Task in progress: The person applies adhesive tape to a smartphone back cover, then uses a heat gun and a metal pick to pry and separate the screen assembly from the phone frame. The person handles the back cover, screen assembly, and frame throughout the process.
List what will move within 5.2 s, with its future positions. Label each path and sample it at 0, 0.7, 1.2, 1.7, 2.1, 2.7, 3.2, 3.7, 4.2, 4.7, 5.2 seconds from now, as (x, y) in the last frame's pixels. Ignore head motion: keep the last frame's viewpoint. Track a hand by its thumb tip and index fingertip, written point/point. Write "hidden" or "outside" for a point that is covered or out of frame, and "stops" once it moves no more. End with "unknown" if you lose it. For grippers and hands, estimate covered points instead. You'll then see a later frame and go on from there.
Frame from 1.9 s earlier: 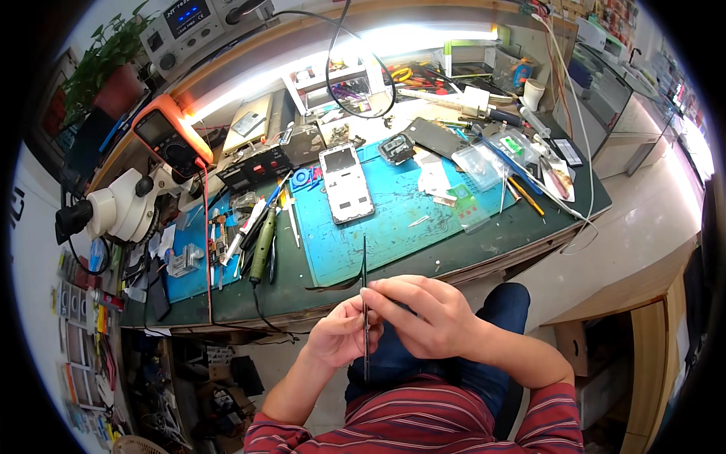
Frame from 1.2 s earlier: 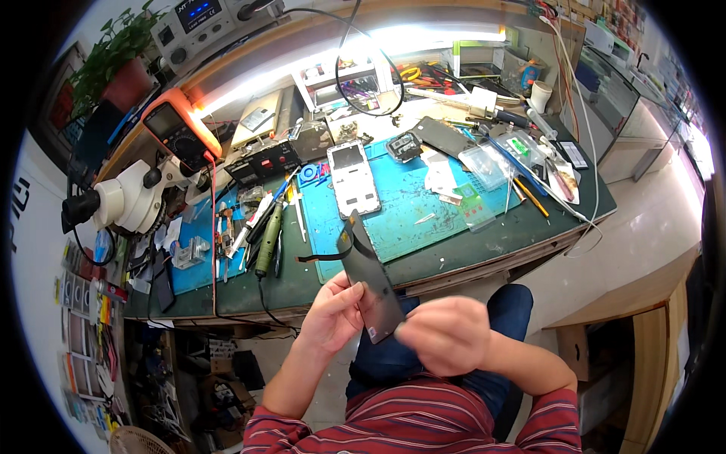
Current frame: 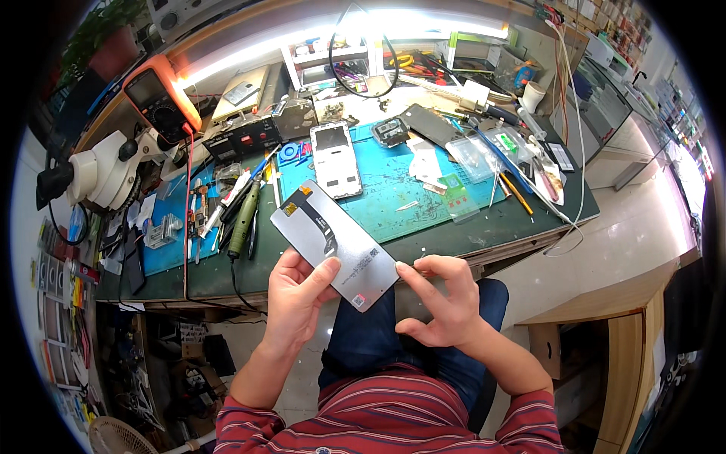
phone screen assembly with flex cable: (335, 245) (368, 260) (392, 344) (382, 265) (455, 193) (466, 138) (443, 131) (432, 127) stops
silver and black phone frame: (335, 161) (335, 161) (335, 161) (335, 161) (335, 161) (335, 161) (334, 168) (331, 226) (325, 230) (313, 230) (295, 208)
thin metal pick: (495, 187) (495, 187) (495, 187) (495, 187) (495, 187) (495, 187) (495, 187) (495, 187) (495, 187) (495, 187) (514, 180)
left hand: (330, 259)/(329, 241) (365, 276)/(362, 246) (358, 346)/(377, 340) (397, 318)/(427, 299) (340, 228)/(330, 183) (323, 187)/(297, 165) (320, 186)/(313, 173) (313, 254)/(314, 231) (323, 303)/(283, 247) (285, 269)/(263, 244) (273, 239)/(257, 224)
right hand: (391, 326)/(403, 267) (388, 281)/(382, 260) (443, 312)/(429, 284) (415, 341)/(404, 286) (497, 187)/(438, 190) (484, 109)/(458, 124) (455, 103)/(444, 115) (459, 143)/(459, 127) (519, 162)/(522, 159) (497, 195)/(502, 171) (540, 203)/(534, 189)

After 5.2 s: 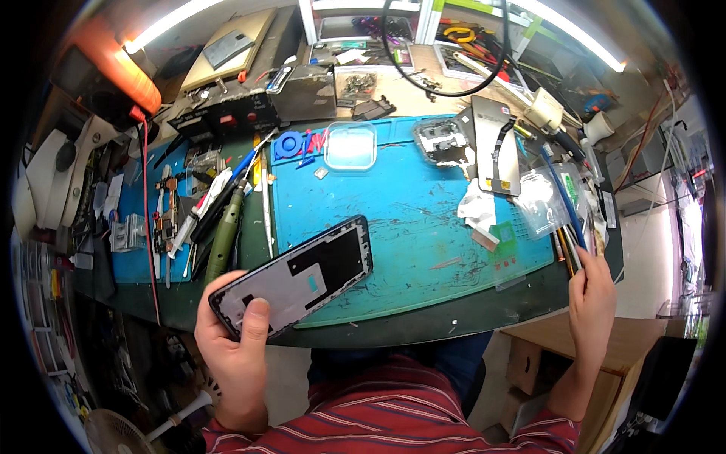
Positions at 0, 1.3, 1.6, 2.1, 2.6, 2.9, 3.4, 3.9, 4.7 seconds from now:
silver and black phone frame: (295, 279) (346, 259) (362, 248) (365, 244) (371, 252) (347, 275) (316, 299) (331, 285) (330, 281)
thin metal pick: (571, 247) (385, 266) (381, 271) (380, 270) (380, 273) (387, 264) (487, 232) (488, 242) (492, 245)
left hand: (261, 300)/(238, 267) (380, 345)/(302, 282) (374, 345)/(334, 318) (391, 344)/(339, 298) (382, 345)/(337, 327) (383, 367)/(291, 310) (360, 350)/(249, 298) (324, 346)/(277, 285) unknown
right hand: (583, 273)/(581, 253) (417, 288)/(402, 267) (415, 292)/(401, 273) (413, 292)/(401, 275) (419, 301)/(397, 273) (424, 289)/(402, 262) (490, 244)/(485, 221) (488, 262)/(483, 242) (481, 271)/(475, 245)

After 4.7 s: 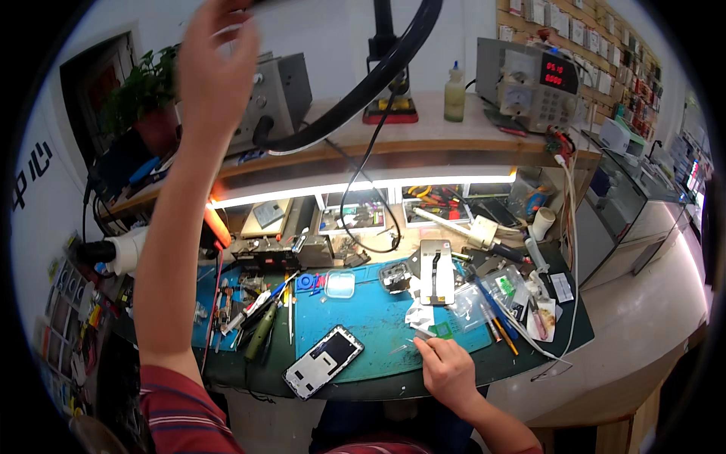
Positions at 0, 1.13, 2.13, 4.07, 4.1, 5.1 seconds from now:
silver and black phone frame: (323, 362) (324, 359) (346, 361) stops
thin metal pick: (421, 337) (353, 392) (398, 349) (404, 338) stops
black heat gun with hose: (244, 3) hidden (279, 304) (286, 321) stops
right hand: (429, 359)/(419, 341) (307, 401)/(298, 381) (394, 361)/(399, 341) (378, 338)/(379, 332) stops

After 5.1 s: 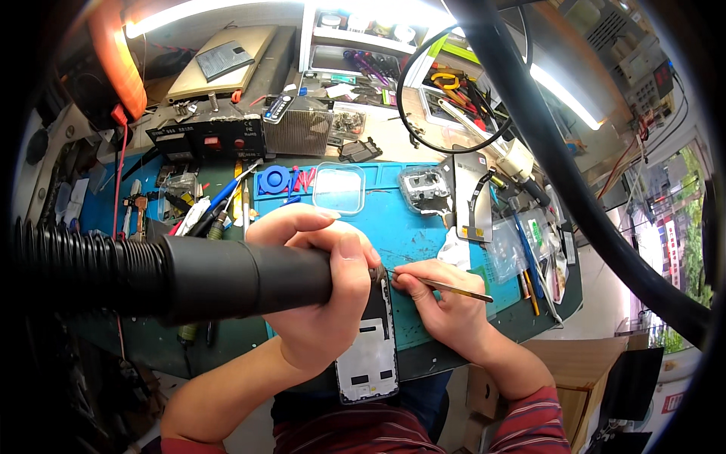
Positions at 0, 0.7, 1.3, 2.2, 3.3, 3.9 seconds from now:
thin metal pick: (442, 286) (442, 284) (444, 285) (442, 275) (444, 278) (470, 289)
left hand: (357, 243)/(318, 211) (342, 236)/(318, 211) (347, 241)/(310, 210) (359, 242)/(318, 213) (360, 246)/(315, 211) (360, 239)/(316, 207)
right hand: (400, 279)/(400, 271) (399, 277)/(399, 268) (399, 281)/(399, 271) (401, 272)/(398, 262) (400, 273)/(398, 266) (425, 276)/(424, 263)

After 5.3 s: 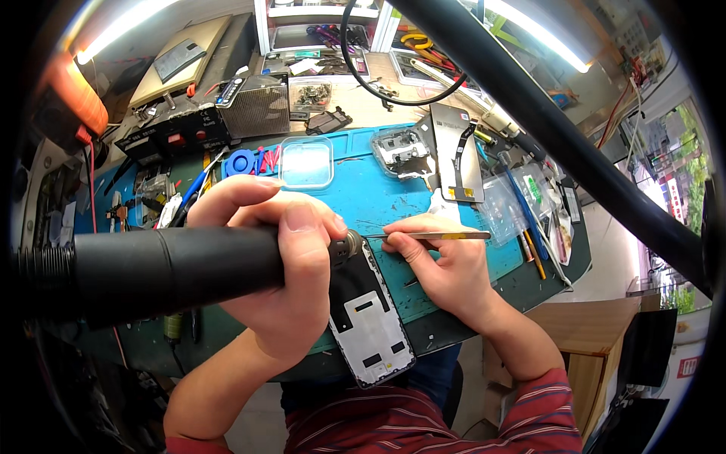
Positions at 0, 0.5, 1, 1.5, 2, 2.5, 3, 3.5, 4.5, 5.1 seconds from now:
thin metal pick: (431, 236) (433, 225) (434, 275) (437, 259) (434, 259) (432, 255) (433, 255) (427, 261) stops
black heat gun with hose: (210, 266) (205, 267) (209, 279) (213, 278) (220, 278) (221, 255) (215, 247) (232, 247) (237, 258) (237, 252)
left hand: (303, 203)/(251, 172) (303, 212)/(252, 176) (304, 214)/(256, 183) (301, 216)/(249, 190) (311, 218)/(257, 190) (298, 203)/(243, 183) (289, 200)/(239, 178) (309, 202)/(258, 177) (318, 208)/(267, 182) (315, 209)/(263, 181)
right hand: (395, 236)/(391, 229) (396, 227)/(392, 230) (395, 259)/(398, 249) (397, 252)/(401, 244) (394, 255)/(396, 245) (398, 251)/(400, 244) (399, 251)/(400, 246) (388, 256)/(390, 249) stops

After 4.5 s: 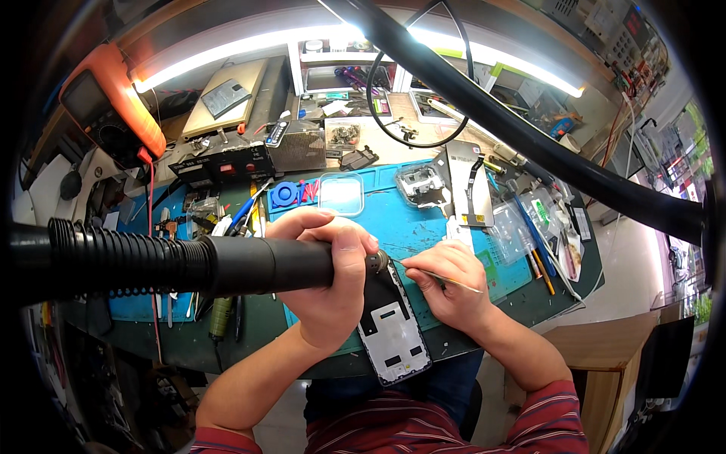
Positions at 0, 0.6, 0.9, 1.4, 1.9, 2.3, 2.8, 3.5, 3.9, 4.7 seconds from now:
silver and black phone frame: (389, 321) (389, 321) (389, 321) (389, 321) (389, 321) (389, 321) (389, 321) (389, 321) (389, 321) (340, 317)
thin metal pick: (440, 277) (439, 275) (439, 276) (439, 276) (439, 277) (444, 275) (428, 289) (437, 303) (464, 273) (440, 283)
black heat gun with hose: (289, 264) (289, 260) (290, 260) (291, 260) (269, 255) hidden hidden hidden hidden hidden
left hand: (352, 230)/(315, 209) (350, 230)/(312, 208) (352, 230)/(314, 208) (350, 229)/(315, 206) (330, 222)/(295, 197) unknown

